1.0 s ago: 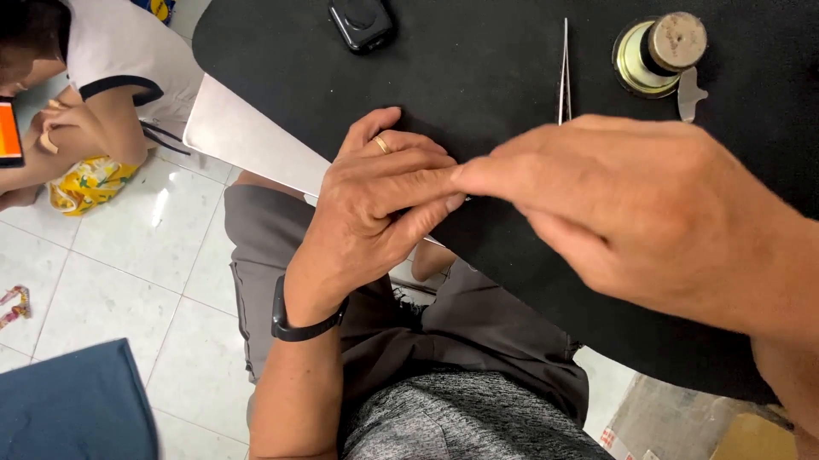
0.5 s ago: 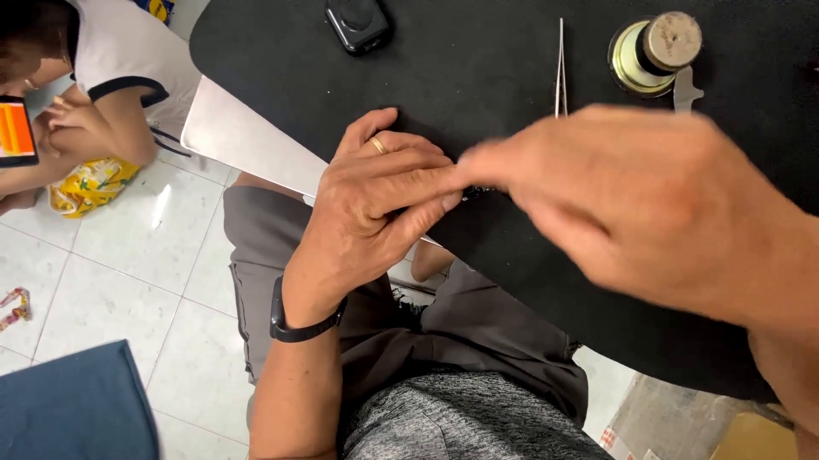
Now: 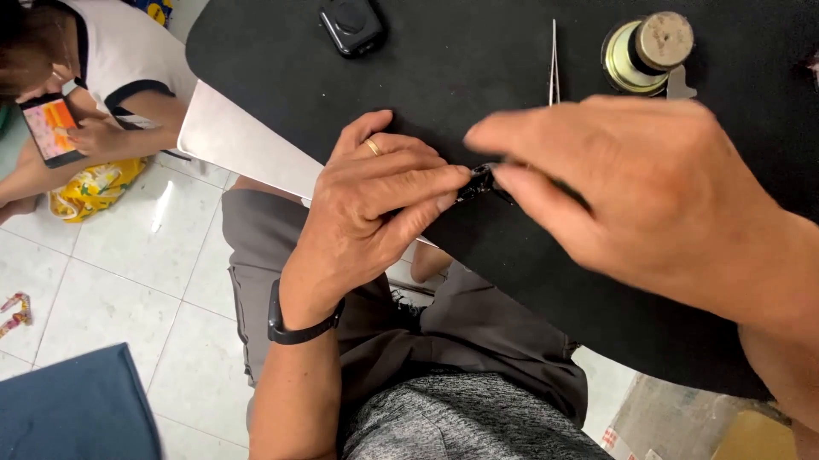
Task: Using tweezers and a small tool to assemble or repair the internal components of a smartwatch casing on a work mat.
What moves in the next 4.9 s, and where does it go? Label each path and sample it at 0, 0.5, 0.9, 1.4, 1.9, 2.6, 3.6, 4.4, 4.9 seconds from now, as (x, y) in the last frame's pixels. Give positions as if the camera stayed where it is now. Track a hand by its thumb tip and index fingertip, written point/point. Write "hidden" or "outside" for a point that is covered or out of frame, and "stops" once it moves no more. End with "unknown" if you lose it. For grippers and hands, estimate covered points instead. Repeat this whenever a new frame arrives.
gold precision screwdriver: hidden hidden hidden (536, 164) (521, 173) (498, 186) hidden hidden hidden
right hand: (507, 156)/(486, 140) (491, 160)/(482, 143) (519, 182)/(454, 170) (507, 154)/(493, 136) (501, 148)/(492, 137) (514, 175)/(470, 149) (492, 150)/(489, 137) (507, 164)/(475, 153) (510, 166)/(502, 145)

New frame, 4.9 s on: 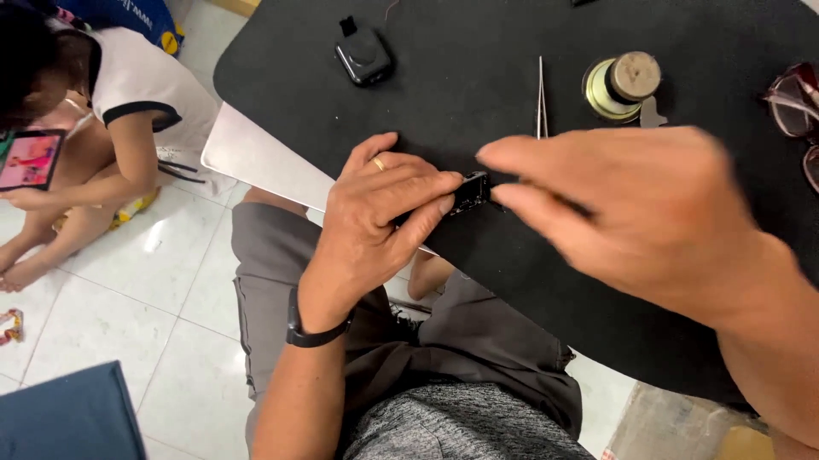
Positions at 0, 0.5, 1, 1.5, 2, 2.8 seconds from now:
open black smartwatch casing: (468, 193) (463, 188) (455, 180) (461, 187) (459, 189) (470, 194)
gold precision screwdriver: hidden (657, 143) (638, 164) (639, 167) (638, 186) (528, 181)
left hand: (451, 195)/(462, 183) (447, 177)/(441, 192) (426, 166)/(450, 140) (447, 184)/(458, 155) (457, 219)/(475, 155) (453, 212)/(499, 164)
right hand: (503, 177)/(496, 159) (620, 121)/(635, 53) (611, 153)/(597, 110) (612, 165)/(598, 114) (603, 187)/(611, 130) (499, 166)/(494, 151)

